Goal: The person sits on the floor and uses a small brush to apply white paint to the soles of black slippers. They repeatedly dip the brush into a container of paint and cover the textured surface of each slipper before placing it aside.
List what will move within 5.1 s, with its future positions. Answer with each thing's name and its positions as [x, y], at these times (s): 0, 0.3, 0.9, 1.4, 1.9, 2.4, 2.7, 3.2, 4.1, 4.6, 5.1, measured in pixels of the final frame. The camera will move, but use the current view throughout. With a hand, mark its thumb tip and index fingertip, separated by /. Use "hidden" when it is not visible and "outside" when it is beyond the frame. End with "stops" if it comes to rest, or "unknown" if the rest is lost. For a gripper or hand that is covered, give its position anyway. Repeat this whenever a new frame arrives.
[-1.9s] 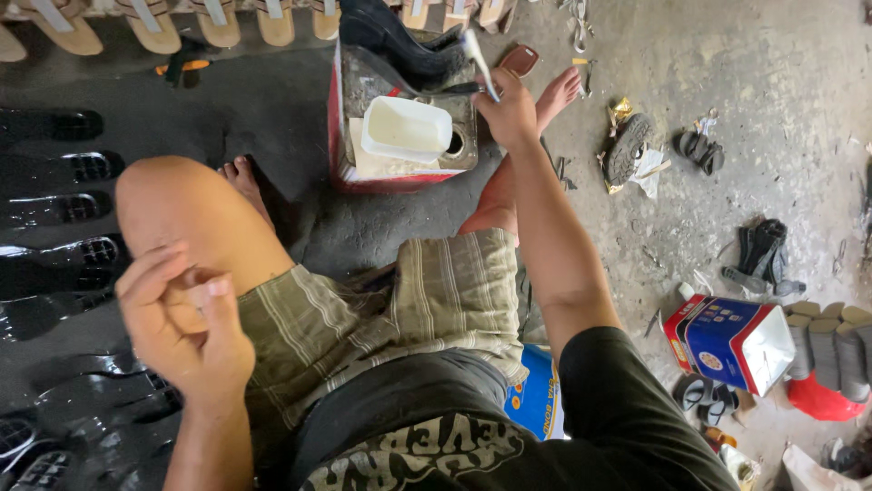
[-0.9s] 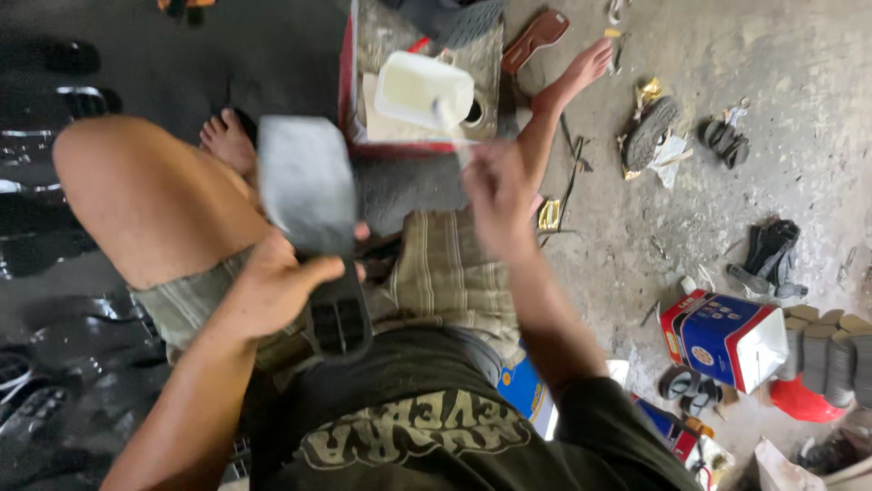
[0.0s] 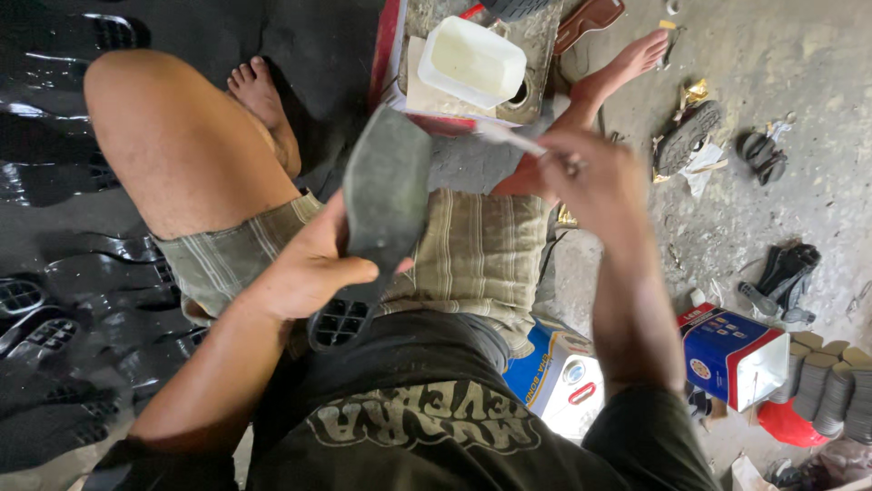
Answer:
white toothbrush with blue bristles: [515, 140] [456, 163] [451, 190] [439, 212] [464, 169] [422, 273] [425, 214] [423, 226] [438, 239] [523, 258] [503, 230]
black slipper sole: [377, 221] [408, 238] [391, 236] [368, 232] [378, 243] [366, 215] [382, 231] [392, 235] [384, 209] [413, 158] [439, 142]
left hand: [372, 272]/[383, 179] [396, 288]/[402, 165] [381, 292]/[388, 176] [369, 286]/[374, 189] [364, 303]/[383, 207] [350, 275]/[353, 165] [350, 285]/[373, 177] [260, 202]/[394, 168] [212, 200]/[351, 136] [362, 220]/[381, 136] [433, 283]/[436, 198]
right hand: [544, 162]/[541, 142] [476, 190]/[477, 177] [480, 203]/[482, 200] [477, 212]/[475, 210] [500, 192]/[500, 179] [464, 257]/[457, 251] [460, 217]/[458, 207] [462, 227]/[459, 219] [470, 242]/[474, 232] [449, 285]/[443, 252] [455, 260]/[450, 237]

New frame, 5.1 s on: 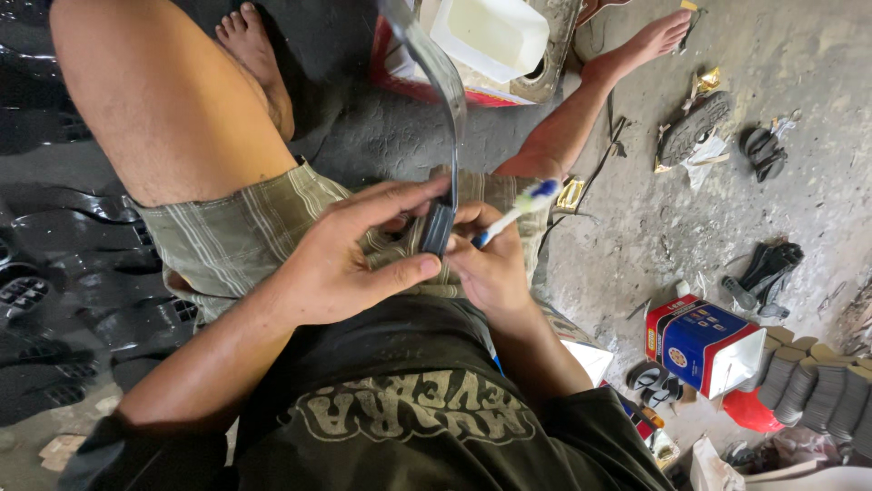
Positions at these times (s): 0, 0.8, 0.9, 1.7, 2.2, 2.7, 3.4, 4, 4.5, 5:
white toothbrush with blue bristles: [510, 215] [518, 59] [520, 35] [472, 220] [460, 207] [428, 292] [458, 132] [527, 108] [536, 90] outside
black slipper sole: [450, 116] [408, 123] [378, 112] [295, 81] [204, 259] [285, 325] [214, 306] outside outside hidden
left hand: [434, 270]/[443, 178] [380, 232]/[392, 183] [363, 222]/[369, 165] [364, 242]/[351, 174] [314, 209]/[348, 174] [354, 254]/[333, 244] [324, 258]/[215, 297] outside outside/[3, 60] [134, 112]/[138, 103]
right hand: [456, 244]/[452, 219] [526, 46]/[525, 36] [550, 64]/[547, 54] [497, 216]/[497, 207] [484, 213]/[492, 207] [464, 281]/[466, 270] [488, 171]/[483, 169] [537, 147]/[537, 133] [545, 126]/[549, 111] outside

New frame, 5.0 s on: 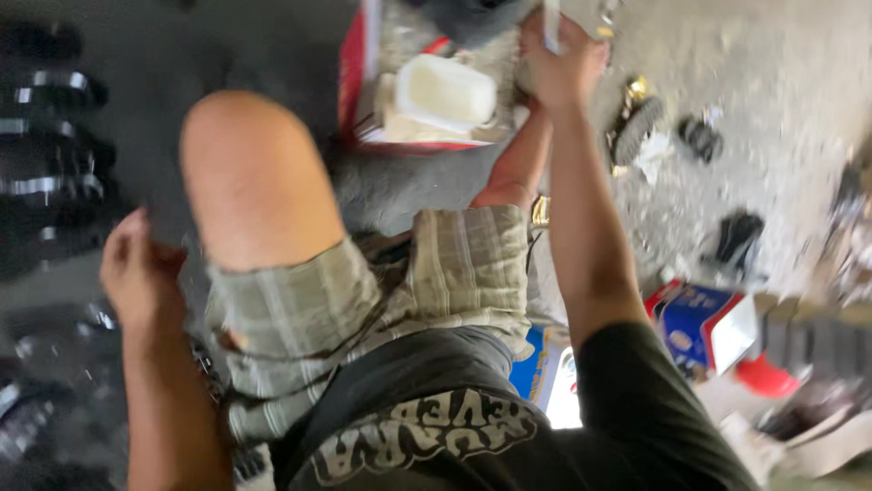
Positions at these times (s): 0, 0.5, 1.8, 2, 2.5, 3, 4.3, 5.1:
white toothbrush with blue bristles: [550, 25] [489, 19] [427, 233] [483, 204] [520, 111] [459, 77] [457, 153] [436, 228]
black slipper sole: [470, 16] outside [376, 330] [441, 282] [368, 266] [385, 282] [410, 253] [379, 252]
left hand: [140, 218]/[141, 209] [112, 218]/[55, 192] [363, 341]/[357, 311] [442, 311]/[443, 324] [366, 211]/[417, 205] [341, 235]/[387, 221] [300, 222]/[401, 186] [252, 229]/[375, 190]
right hand: [529, 15]/[549, 9] [499, 41]/[507, 14] [412, 266]/[393, 260] [456, 231]/[456, 222] [536, 143]/[536, 128] [488, 94]/[476, 81] [492, 186]/[489, 171] [475, 222]/[470, 216]

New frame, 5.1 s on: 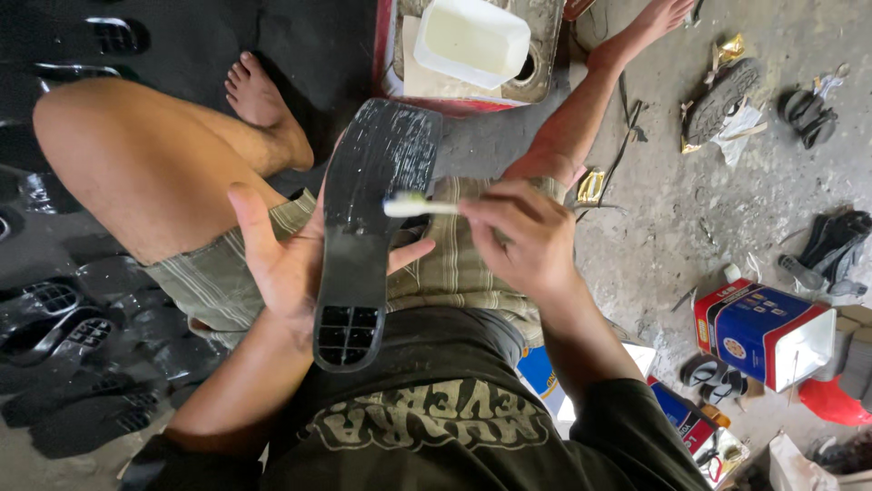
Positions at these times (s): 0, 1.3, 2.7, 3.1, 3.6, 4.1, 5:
white toothbrush with blue bristles: [433, 207] [510, 48] [402, 213] [401, 279] [420, 283] [508, 207] [524, 93]
black slipper sole: [365, 229] [392, 254] [379, 185] [366, 181] [345, 164] [379, 117] [297, 105]
left hand: [225, 195]/[357, 159] [305, 222]/[392, 218] [225, 221]/[357, 135] [205, 221]/[343, 125] [189, 208]/[332, 133] [388, 248]/[377, 153] [328, 221]/[317, 165]
right hand: [480, 203]/[472, 196] [536, 60]/[527, 42] [441, 219]/[440, 209] [437, 269]/[433, 261] [440, 286]/[437, 264] [449, 241]/[453, 208] [551, 98]/[544, 85]

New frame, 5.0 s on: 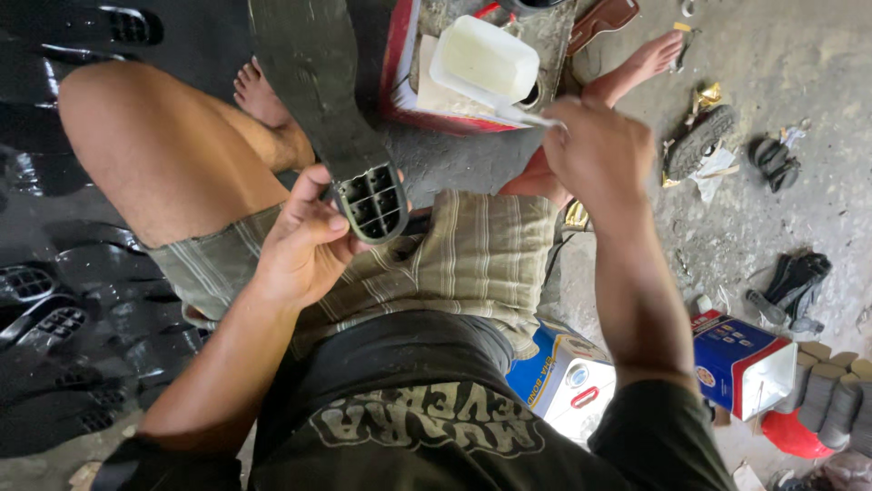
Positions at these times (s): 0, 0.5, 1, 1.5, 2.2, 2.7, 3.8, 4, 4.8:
white toothbrush with blue bristles: [531, 119] [463, 189] [479, 211] [454, 219] [460, 148] [515, 120] outside outside [533, 114]
black slipper sole: [327, 109] [372, 133] [234, 174] [297, 330] [241, 323] [90, 131] hidden hidden hidden
black slipper sole: hidden hidden hidden hidden hidden outside outside outside [396, 245]
left hand: [344, 221]/[339, 167] [380, 255]/[374, 203] [392, 265]/[376, 200] [387, 243]/[366, 245] [370, 242]/[337, 193] [132, 138]/[151, 103] [174, 158]/[163, 121] [254, 184]/[239, 153] [403, 273]/[408, 194]
right hand: [556, 126]/[550, 114] [491, 203]/[494, 189] [497, 209]/[505, 201] [480, 224]/[483, 216] [488, 179]/[490, 171] [526, 154]/[528, 137] [545, 9]/outside outside [539, 122]/[540, 106]

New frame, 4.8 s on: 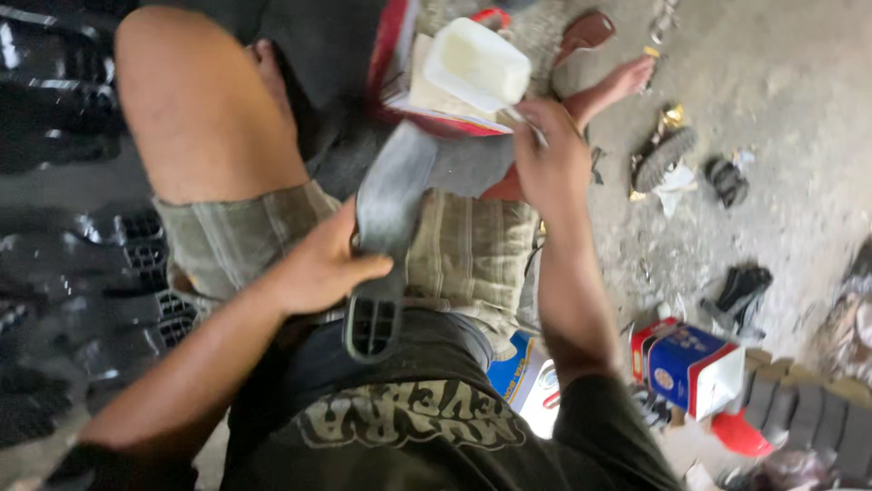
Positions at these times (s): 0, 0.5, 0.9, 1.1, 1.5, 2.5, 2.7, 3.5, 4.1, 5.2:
white toothbrush with blue bristles: [519, 117] [510, 73] [469, 172] [458, 159] [472, 138] [490, 143] [484, 143] [488, 46] [476, 176] [448, 205]
black slipper sole: [387, 235] [370, 210] [409, 212] [425, 223] [424, 229] [386, 220] [389, 222] [417, 236] [405, 153] [429, 161]
left hand: [388, 266]/[396, 187] [364, 252]/[371, 171] [394, 264]/[396, 145] [405, 275]/[409, 151] [403, 288]/[409, 168] [362, 276]/[382, 185] [365, 275]/[385, 182] [394, 289]/[410, 209] [376, 241]/[383, 137] [393, 275]/[412, 144]
right hand: [524, 125]/[526, 109] [538, 86]/[531, 74] [490, 187]/[489, 171] [473, 182]/[476, 170] [498, 168]/[502, 155] [515, 171]/[518, 158] [513, 165]/[517, 151] [507, 63]/[504, 54] [499, 191]/[496, 175] [476, 208]/[477, 198]

